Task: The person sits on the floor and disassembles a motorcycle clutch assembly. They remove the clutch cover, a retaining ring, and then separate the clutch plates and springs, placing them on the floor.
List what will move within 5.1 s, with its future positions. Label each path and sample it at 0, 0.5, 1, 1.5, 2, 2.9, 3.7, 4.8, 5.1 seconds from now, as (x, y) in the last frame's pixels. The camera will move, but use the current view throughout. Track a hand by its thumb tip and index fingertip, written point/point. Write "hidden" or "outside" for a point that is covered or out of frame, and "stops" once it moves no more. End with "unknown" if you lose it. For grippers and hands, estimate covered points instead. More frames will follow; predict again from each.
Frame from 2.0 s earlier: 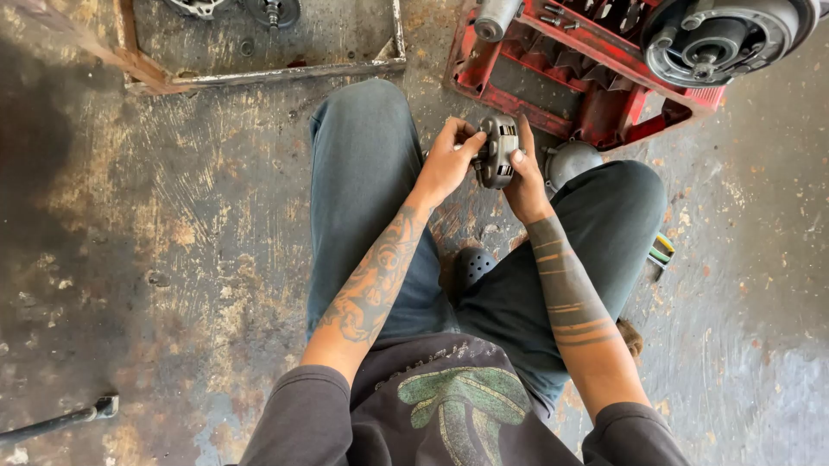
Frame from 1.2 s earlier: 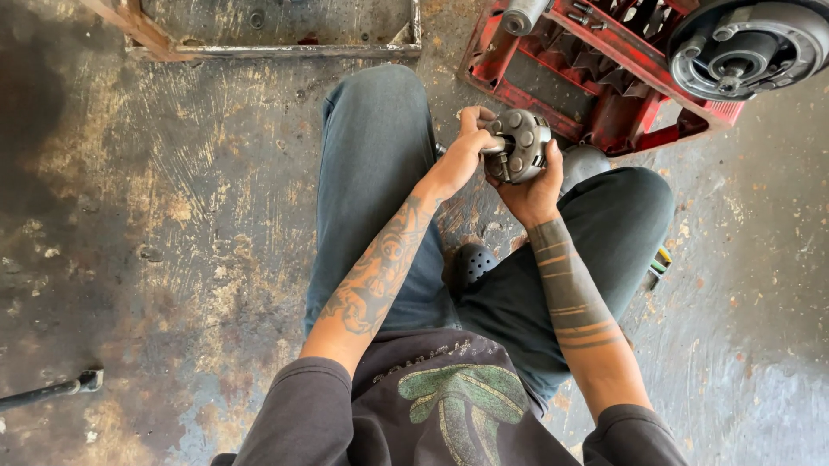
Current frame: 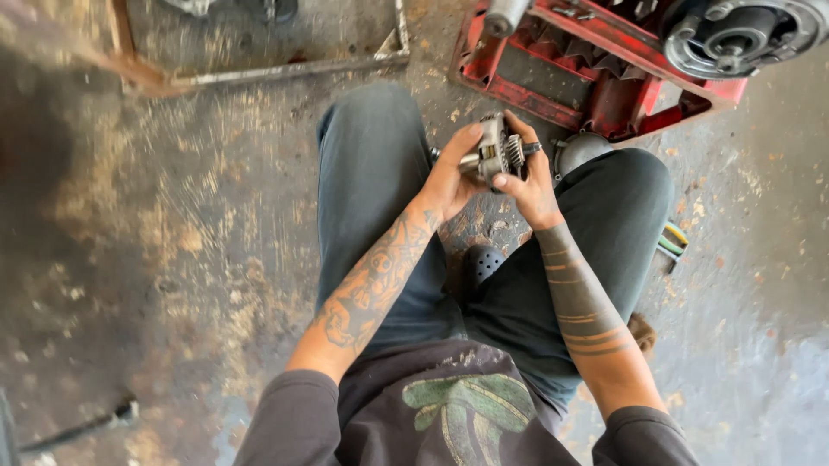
round metal clutch assembly: (494, 151) (511, 162) (460, 135) (389, 118) (415, 131) (435, 124) (442, 123) (484, 137) (495, 138)
metal socket wrench: hidden hidden hidden (457, 145) hidden hidden hidden (551, 124) (556, 130)
left hand: (477, 123)/(483, 124) (462, 127)/(501, 134) (432, 111)/(467, 115) (371, 104)/(411, 104) (380, 103)/(420, 99) (399, 91)/(433, 89) (406, 87)/(437, 91) (457, 98)/(484, 103) (472, 95)/(497, 101)
right hand: (489, 190)/(503, 113) (498, 220)/(545, 114) (633, 156)/(618, 86) (465, 146)/(477, 126) (437, 166)/(435, 152) (424, 173)/(426, 166) (435, 182)/(439, 179) (529, 141)/(542, 108) (531, 144)/(541, 111)

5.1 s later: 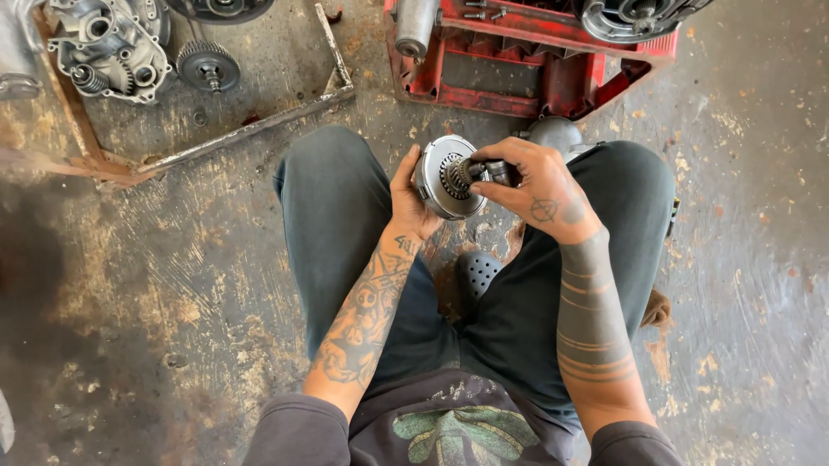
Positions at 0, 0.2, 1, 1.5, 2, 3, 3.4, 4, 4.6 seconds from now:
metal socket wrench: (492, 171) (494, 171) (509, 137) (490, 151) (509, 149) (496, 154) (494, 164) (497, 163) hidden
right hand: (474, 188)/(475, 155) (474, 191)/(478, 157) (505, 144)/(502, 101) (480, 165)/(482, 133) (475, 152)/(518, 131) (480, 169)/(487, 130) (497, 175)/(486, 149) (492, 165)/(480, 150) (508, 162)/(499, 124)

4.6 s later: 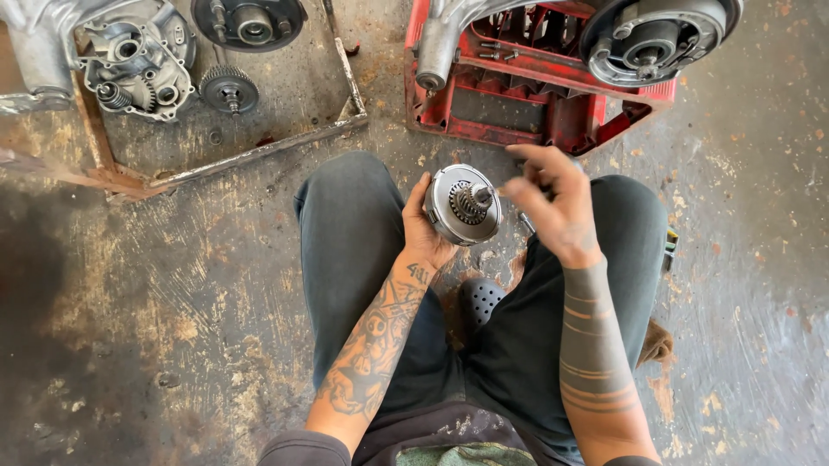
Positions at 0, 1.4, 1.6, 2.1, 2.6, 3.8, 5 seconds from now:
round metal clutch assembly: (464, 205) (382, 182) (372, 190) (395, 182) (444, 188) (464, 203) (462, 205)
metal socket wrench: hidden hidden hidden hidden (503, 165) (526, 192) (517, 191)
left hand: (428, 175)/(454, 173) (347, 178)/(379, 156) (342, 186)/(377, 158) (354, 173)/(391, 149) (401, 169)/(429, 158) (428, 173)/(451, 174) (429, 172)/(454, 173)
right hand: (517, 188)/(509, 153) (434, 198)/(434, 186) (430, 213)/(426, 199) (441, 186)/(436, 188) (496, 173)/(496, 148) (497, 187)/(513, 164) (503, 200)/(509, 160)

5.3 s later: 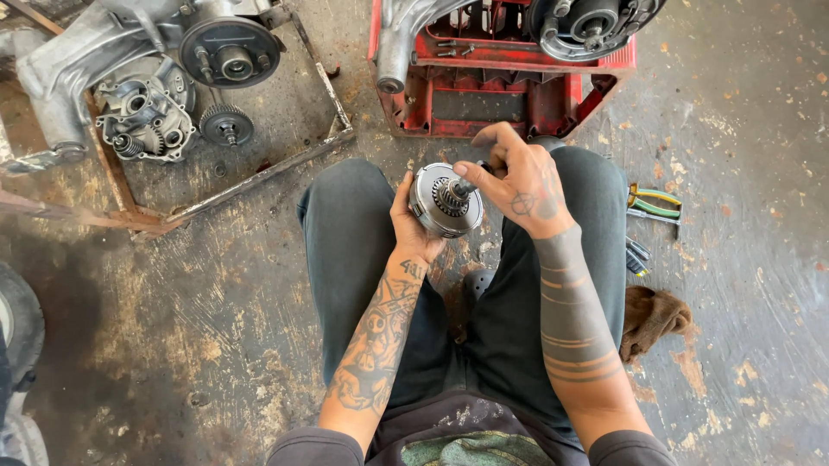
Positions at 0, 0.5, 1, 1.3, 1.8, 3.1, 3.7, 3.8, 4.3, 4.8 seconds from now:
right hand: (462, 172)/(478, 143) (467, 176)/(475, 143) (470, 172)/(477, 141) (474, 172)/(476, 137) (471, 167)/(482, 147) (465, 177)/(483, 177) (470, 179)/(495, 182) (465, 170)/(499, 190) (462, 177)/(477, 173) (470, 179)/(475, 160)

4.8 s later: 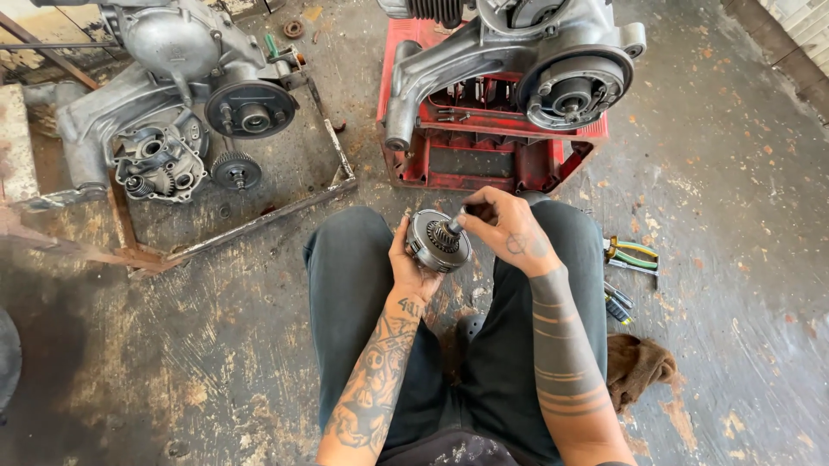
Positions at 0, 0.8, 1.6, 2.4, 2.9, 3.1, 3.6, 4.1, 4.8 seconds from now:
metal socket wrench: (473, 214) (470, 221) (468, 225) (470, 226) (467, 228) (465, 227) (463, 228) (464, 224) (468, 218)
left hand: (407, 211)/(429, 217) (413, 216)/(433, 224) (416, 212)/(436, 222) (418, 214)/(437, 221) (416, 214)/(435, 222) (415, 214)/(434, 222) (413, 211)/(432, 224) (412, 212)/(432, 222) (418, 212)/(442, 228)
right hand: (465, 222)/(469, 205) (464, 206)/(480, 217) (464, 219)/(473, 207) (466, 214)/(486, 223) (462, 211)/(491, 234) (459, 207)/(485, 232) (463, 217)/(482, 226) (468, 225)/(471, 210) (457, 222)/(456, 210)

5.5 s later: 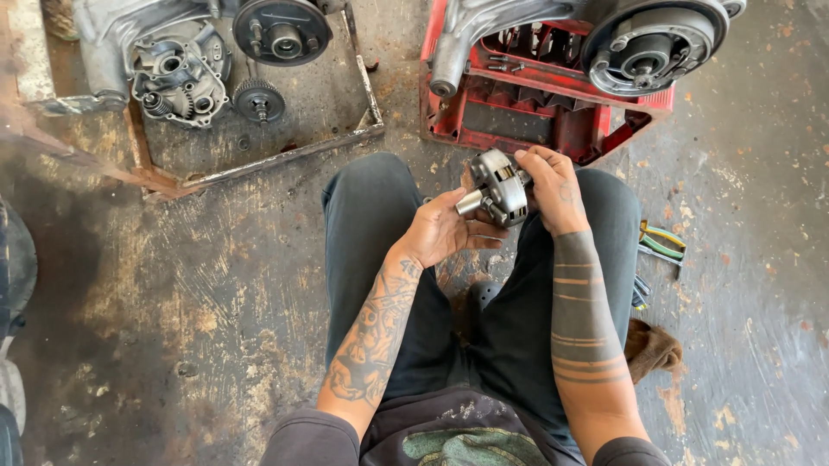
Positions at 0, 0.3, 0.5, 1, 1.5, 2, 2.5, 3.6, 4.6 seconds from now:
round metal clutch assembly: (499, 188) (511, 171) (528, 165) (534, 167) (438, 193) (455, 201) (477, 219) (518, 217) (528, 206)
metal socket wrench: (525, 176) (517, 180) (512, 182) (498, 188) (485, 195) hidden hidden hidden hidden
left hand: (460, 185)/(493, 201) (450, 193)/(487, 182) (453, 205)/(487, 172) (481, 225)/(493, 166) (407, 169)/(449, 157) (436, 176)/(452, 159) (479, 197)/(489, 172) (533, 198)/(518, 152) (516, 162)/(520, 142)
right hand: (521, 151)/(525, 173) (538, 143)/(526, 145) (540, 142)/(531, 148) (548, 139)/(545, 161) (470, 178)/(468, 190) (483, 209)/(483, 196) (470, 244)/(481, 235) (505, 232)/(526, 248) (537, 216)/(544, 203)

